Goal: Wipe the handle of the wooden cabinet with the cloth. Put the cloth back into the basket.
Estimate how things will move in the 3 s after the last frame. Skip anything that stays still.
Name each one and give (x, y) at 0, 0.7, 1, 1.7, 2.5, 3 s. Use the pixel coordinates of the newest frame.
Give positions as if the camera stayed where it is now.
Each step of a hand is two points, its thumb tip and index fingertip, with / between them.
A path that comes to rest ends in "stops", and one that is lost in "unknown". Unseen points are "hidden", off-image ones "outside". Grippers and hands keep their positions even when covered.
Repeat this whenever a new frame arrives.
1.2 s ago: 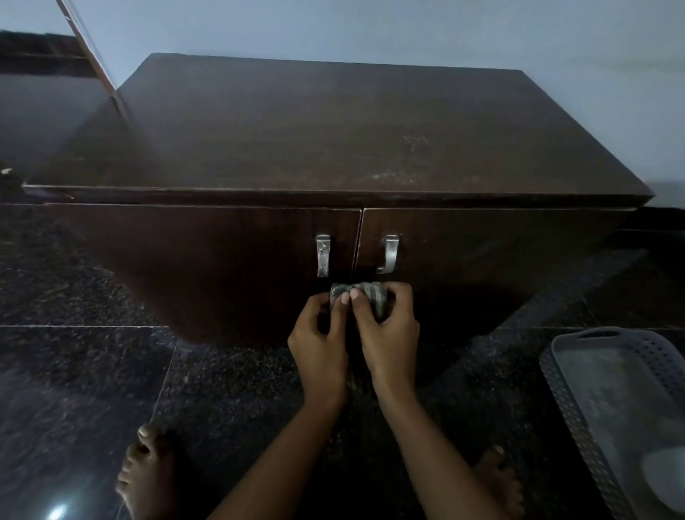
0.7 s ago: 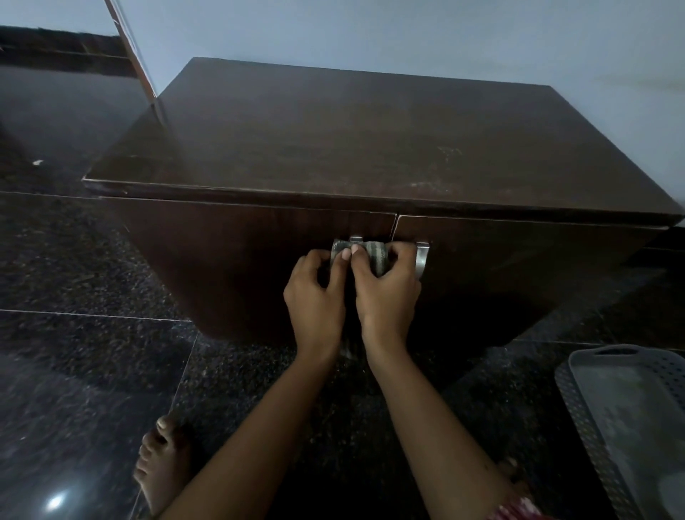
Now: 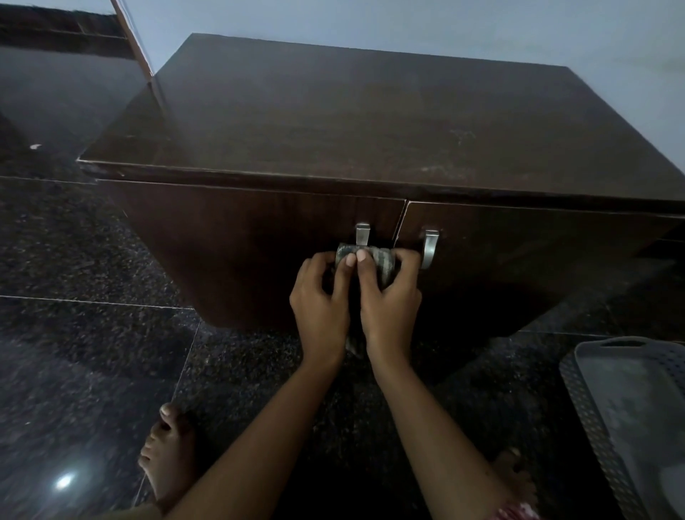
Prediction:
green checkered cloth: (367, 263) (365, 277) (367, 269) (363, 283) (490, 421) (671, 427)
left hand: (344, 256)/(345, 261) (345, 267)/(347, 266) (347, 260)/(347, 260) (344, 272)/(347, 275) (497, 373)/(509, 383) outside/(682, 388)
right hand: (361, 251)/(378, 253) (362, 261)/(378, 263) (363, 252)/(381, 254) (361, 272)/(378, 271) (534, 390)/(510, 364) outside

